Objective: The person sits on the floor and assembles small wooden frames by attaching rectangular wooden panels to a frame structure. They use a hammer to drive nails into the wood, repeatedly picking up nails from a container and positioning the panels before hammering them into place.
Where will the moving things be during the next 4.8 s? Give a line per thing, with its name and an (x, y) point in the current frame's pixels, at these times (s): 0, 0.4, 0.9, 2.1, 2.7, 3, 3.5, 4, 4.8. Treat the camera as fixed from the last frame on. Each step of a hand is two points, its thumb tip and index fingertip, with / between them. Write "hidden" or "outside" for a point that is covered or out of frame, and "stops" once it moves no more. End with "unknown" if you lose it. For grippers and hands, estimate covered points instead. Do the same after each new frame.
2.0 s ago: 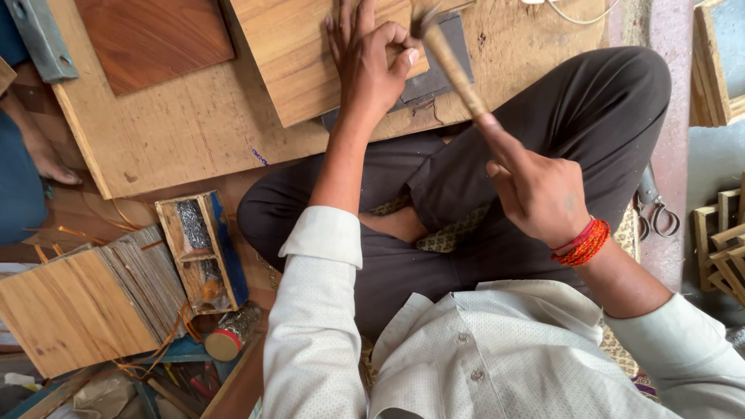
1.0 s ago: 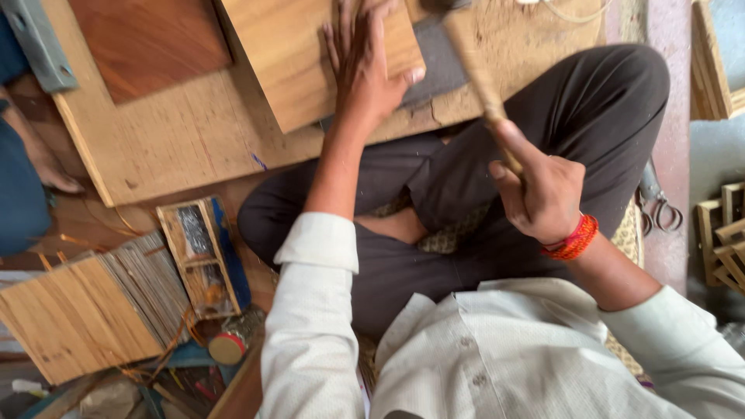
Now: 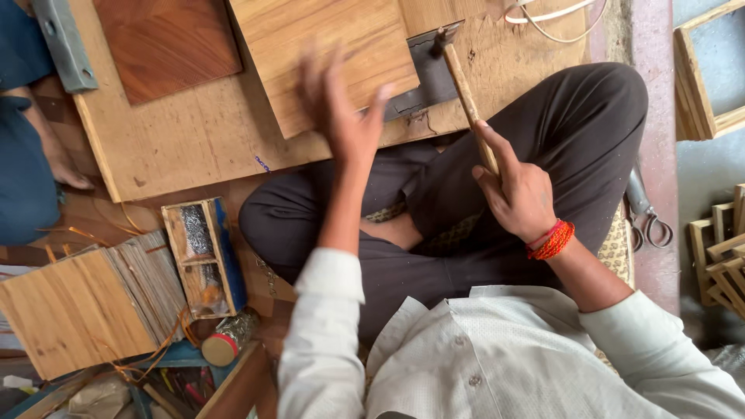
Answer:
wooden-handled hammer: (468, 105) (470, 104) (518, 85) (440, 142) (441, 128) (444, 129) (439, 132) (410, 133) (453, 133)
wooden frame with light wood-grain panel: (324, 49) (318, 36) (314, 58) (330, 61) (330, 61) (330, 61) (339, 79) (340, 71) (334, 65)
left hand: (388, 93)/(331, 55) (288, 116)/(287, 118) (184, 62)/(189, 50) (208, 230)/(205, 226) (202, 229)/(194, 233) (181, 216)/(176, 214) (343, 89)/(336, 91) (359, 93)/(345, 93) (345, 100)/(344, 69)
right hand: (476, 171)/(484, 120) (478, 167)/(493, 114) (497, 153)/(531, 104) (460, 200)/(460, 150) (461, 186)/(461, 139) (466, 191)/(470, 144) (468, 186)/(460, 140) (452, 188)/(440, 152) (463, 181)/(454, 151)

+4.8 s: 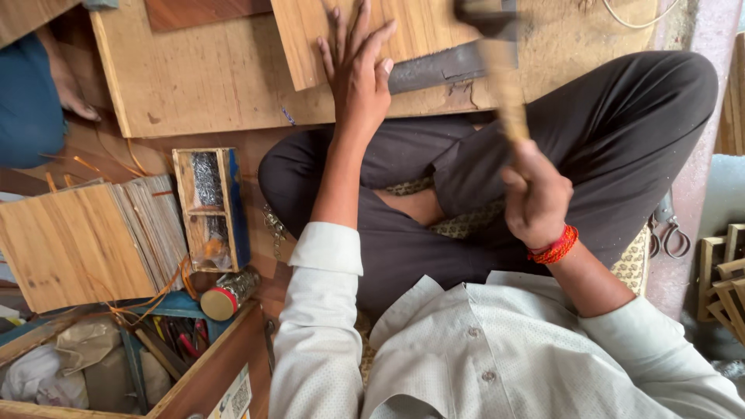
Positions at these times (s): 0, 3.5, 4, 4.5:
wooden-handled hammer: (510, 107) hidden (533, 215) (533, 215)
wooden frame with light wood-grain panel: (384, 19) hidden outside outside

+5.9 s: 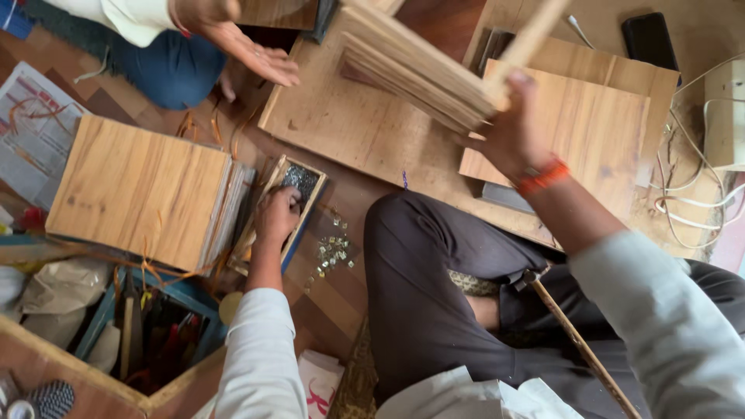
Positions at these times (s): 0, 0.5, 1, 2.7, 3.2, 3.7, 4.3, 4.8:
wooden-handled hammer: (580, 345) (563, 345) (547, 345) (609, 276) (614, 275) (586, 257) (585, 256) (621, 268)
wooden frame with light wood-grain panel: (565, 142) (565, 142) (565, 142) hidden hidden (510, 154) (518, 148) (549, 132)
stack of wooden frames: (442, 52) (394, 44) (394, 44) hidden hidden hidden hidden hidden
left hand: (297, 205)/(299, 193) (292, 201)/(287, 199) (273, 191)/(271, 189) unknown
right hand: (517, 81)/(486, 81) (464, 227)/(458, 199) (562, 382)/(562, 331) (625, 330)/(650, 301) (627, 323)/(648, 296) (609, 331)/(623, 304) (611, 328)/(624, 291) (617, 337)/(649, 309)

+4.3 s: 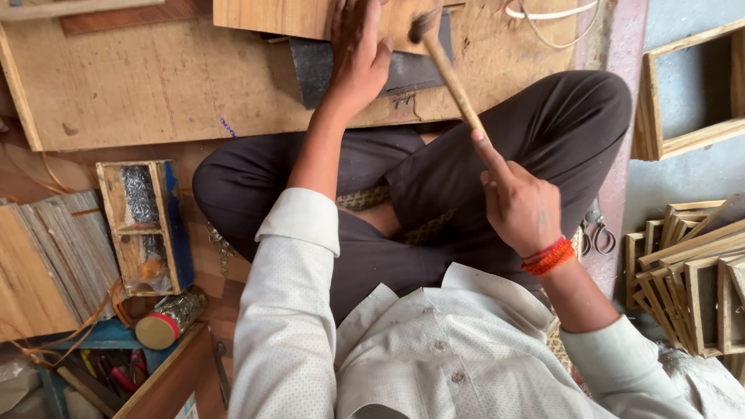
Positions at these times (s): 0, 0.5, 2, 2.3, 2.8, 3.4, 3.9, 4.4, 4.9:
wooden-handled hammer: (463, 105) (510, 100) (455, 119) (433, 116) (428, 109) (436, 103) (417, 103) (447, 107) (416, 107)
wooden frame with light wood-grain panel: (320, 14) outside (314, 56) (314, 56) (335, 39) (330, 46) (340, 28) (338, 32) (341, 17)
left hand: (388, 36)/outside (420, 66)/(407, 7) (148, 198)/(146, 195) (128, 189)/(125, 187) (344, 43)/(333, 40) (359, 48)/(345, 35) (339, 54)/outside (340, 56)/outside (340, 55)/outside
right hand: (496, 178)/(490, 136) (506, 184)/(526, 141) (467, 176)/(472, 131) (456, 172)/(455, 128) (460, 172)/(455, 128) (459, 169)/(461, 131) (453, 169)/(452, 132) (464, 168)/(466, 140) (460, 173)/(452, 137)

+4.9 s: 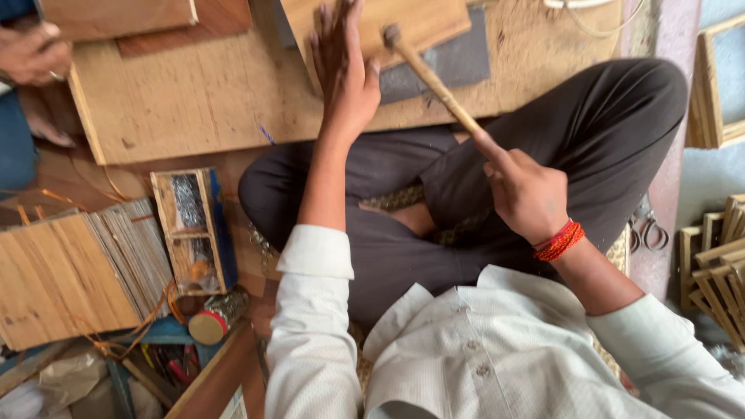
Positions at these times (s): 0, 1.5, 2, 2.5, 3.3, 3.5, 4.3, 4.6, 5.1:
wooden-handled hammer: (454, 107) (475, 273) stops
wooden frame with light wood-grain panel: (375, 21) (358, 63) hidden hidden (450, 123) (460, 123) (450, 112) (449, 92) (418, 86)
small metal frame hanger: hidden hidden hidden hidden hidden (429, 121) (449, 100) (450, 71) hidden
left hand: (373, 58)/outside (244, 140)/(235, 114) (260, 252)/(250, 245) (268, 248)/(255, 240) (441, 110)/(462, 99) (420, 111)/(407, 92) (429, 108)/(418, 78) (405, 93)/(403, 73) (398, 68)/(392, 80)
right hand: (500, 171)/(492, 135) (516, 62)/outside unknown

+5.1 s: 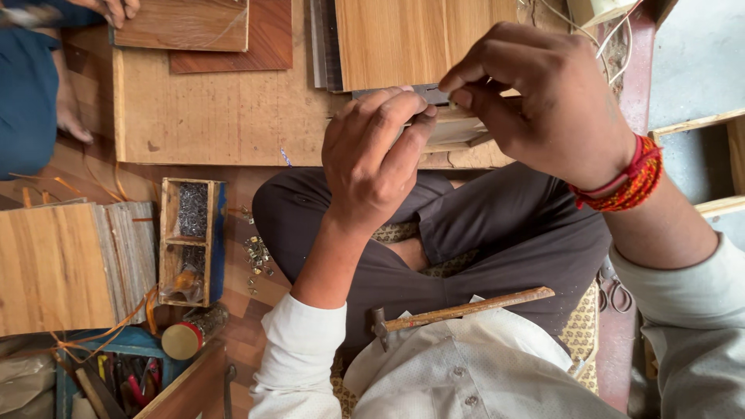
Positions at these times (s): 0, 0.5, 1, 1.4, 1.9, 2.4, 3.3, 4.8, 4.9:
wooden-handled hammer: (463, 310) (463, 310) (463, 310) (463, 310) (463, 310) (463, 310) (463, 310) (493, 152) (491, 155)
wooden frame with light wood-grain panel: (448, 123) (445, 121) (461, 101) (455, 118) (447, 126) (437, 112) (397, 47) (393, 61) (392, 57)
small metal frame hanger: hidden hidden hidden (443, 97) (452, 111) (459, 76) hidden hidden hidden
left hand: (430, 112)/(425, 119) (429, 105)/(422, 119) (423, 101)/(430, 89) (418, 120)/(438, 112) (413, 129)/(448, 115) (195, 149)/(176, 138) (199, 220)/(195, 217) (434, 109)/(428, 108) (433, 110)/(427, 108)
right hand: (469, 84)/(458, 86) (461, 83)/(461, 90) (462, 131)/(425, 102) (464, 115)/(454, 95) (474, 123)/(473, 83) (481, 84)/(501, 6) (450, 114)/(426, 62) (505, 209)/(510, 172) (505, 214)/(509, 176)

